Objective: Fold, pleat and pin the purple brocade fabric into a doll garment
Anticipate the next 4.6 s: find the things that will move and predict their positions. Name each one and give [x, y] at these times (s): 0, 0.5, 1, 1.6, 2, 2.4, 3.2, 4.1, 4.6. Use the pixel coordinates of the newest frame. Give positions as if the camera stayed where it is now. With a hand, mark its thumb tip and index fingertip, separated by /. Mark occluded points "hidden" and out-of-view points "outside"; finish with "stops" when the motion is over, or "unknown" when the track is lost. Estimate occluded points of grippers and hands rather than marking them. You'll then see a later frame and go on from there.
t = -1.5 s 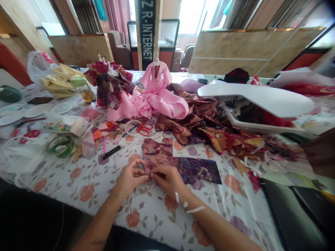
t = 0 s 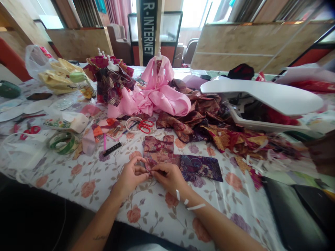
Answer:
white tape backing strip: hidden hidden hidden hidden hidden [153, 169] [160, 164] [165, 163] [276, 165]
left hand: [150, 174]/[145, 163] [149, 174]/[145, 163] [148, 173]/[145, 163] [150, 172]/[146, 161] [149, 172]/[145, 162] [149, 172]/[145, 164] [141, 169]/[142, 166] [153, 172]/[153, 174] [153, 169]/[154, 171]
right hand: [153, 172]/[150, 174] [153, 172]/[150, 173] [153, 173]/[149, 175] [152, 174]/[148, 173] [154, 172]/[149, 172] [157, 168]/[154, 169] [165, 161]/[162, 163] [172, 158]/[170, 161] [281, 167]/[280, 172]

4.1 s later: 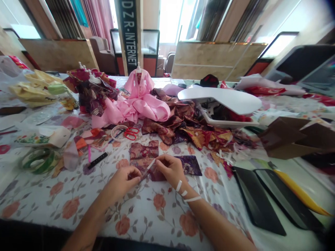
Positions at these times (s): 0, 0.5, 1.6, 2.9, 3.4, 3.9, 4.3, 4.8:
white tape backing strip: [150, 166] [238, 155] hidden hidden hidden hidden hidden hidden
left hand: [140, 177]/[140, 179] [139, 174]/[140, 176] [136, 172]/[139, 176] [137, 174]/[140, 177] [135, 173]/[139, 177] [134, 174]/[138, 178] [133, 175]/[134, 180] [131, 180]/[134, 183]
right hand: [155, 161]/[154, 164] [242, 156]/[241, 160] [145, 170]/[141, 173] [142, 175]/[141, 174] [142, 174]/[141, 174] [142, 174]/[141, 176] [144, 176]/[142, 178] [143, 177]/[141, 181]

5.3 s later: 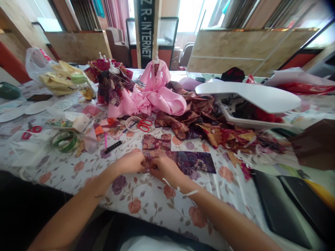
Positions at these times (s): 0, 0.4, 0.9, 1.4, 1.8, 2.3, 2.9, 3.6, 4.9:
left hand: [144, 170]/[140, 172] [143, 171]/[138, 169] [143, 169]/[148, 171] [140, 172]/[148, 171] [139, 179]/[147, 172] [136, 172]/[140, 168] [147, 163]/[149, 162] [144, 163]/[147, 162] [142, 151]/[147, 147]
right hand: [154, 169]/[151, 171] [153, 168]/[153, 169] [153, 169]/[157, 165] stops

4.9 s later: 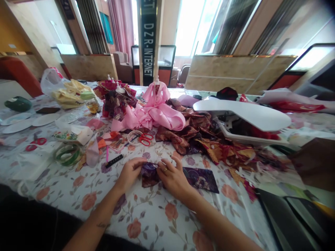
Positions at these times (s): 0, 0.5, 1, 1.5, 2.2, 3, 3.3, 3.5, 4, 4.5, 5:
left hand: [143, 166]/[147, 162] [146, 173]/[145, 171] [145, 177]/[146, 175] [145, 180]/[146, 176] [144, 181]/[147, 179] [151, 200]/[151, 190] [149, 201]/[151, 191] [148, 201]/[149, 192] [148, 201]/[152, 197] [147, 202]/[147, 190] [147, 199]/[150, 189]
right hand: [159, 171]/[155, 170] [158, 177]/[153, 173] [154, 184]/[150, 181] [155, 185]/[151, 181] [155, 185]/[152, 182] [154, 200]/[151, 192] [151, 198]/[153, 197] [149, 199]/[153, 199] [148, 200]/[155, 202] [152, 197]/[153, 197] [152, 198]/[152, 198]

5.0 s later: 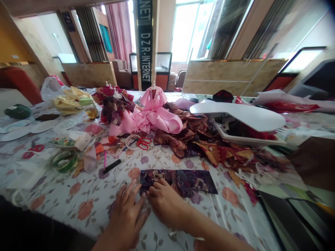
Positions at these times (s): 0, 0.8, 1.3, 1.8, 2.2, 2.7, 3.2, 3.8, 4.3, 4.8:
purple brocade fabric: [177, 181] [177, 182] [178, 179] [177, 180] [182, 180] [183, 179] [181, 178] [184, 179] [182, 178] [180, 174]
left hand: [145, 206]/[148, 195] [140, 206]/[144, 196] [142, 186]/[141, 174] [143, 172]/[135, 161] [158, 171]/[153, 155] [157, 166]/[154, 164] [156, 168]/[154, 171] [156, 167]/[151, 175] [162, 168]/[159, 174] [157, 168]/[155, 170]
right hand: [149, 205]/[150, 204] [151, 203]/[149, 202] [159, 176]/[154, 169] [156, 165]/[158, 165] [163, 165]/[163, 160] [163, 161]/[163, 163] [164, 161]/[166, 163] [163, 159]/[165, 162] [164, 153]/[168, 161] [170, 159]/[174, 165]

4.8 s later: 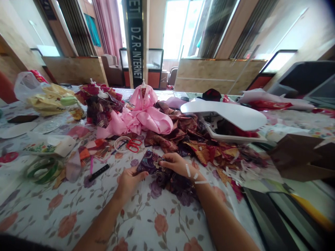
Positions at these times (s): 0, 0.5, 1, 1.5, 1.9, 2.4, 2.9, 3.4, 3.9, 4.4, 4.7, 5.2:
purple brocade fabric: [171, 177] [173, 181] [173, 182] [172, 181] [171, 181] [170, 181] [168, 178] [179, 175] [177, 172] [166, 171] [163, 176] [170, 173]
left hand: [147, 172]/[145, 174] [141, 165]/[141, 160] [143, 169]/[143, 163] [150, 184]/[150, 174] [149, 179]/[149, 174] [146, 177]/[147, 174] [142, 172]/[140, 172] [157, 164]/[156, 166] [156, 163]/[153, 168] [144, 160]/[142, 163] [146, 172]/[144, 175] [146, 168]/[149, 167]
right hand: [159, 163]/[165, 167] [158, 165]/[166, 168] [158, 162]/[166, 168] [156, 162]/[156, 164] [157, 161]/[157, 162] [160, 161]/[159, 161] [192, 178]/[193, 176] [198, 170]/[198, 164] [199, 177]/[194, 169] [193, 174]/[192, 166] [185, 176]/[183, 171] [154, 176]/[152, 161]

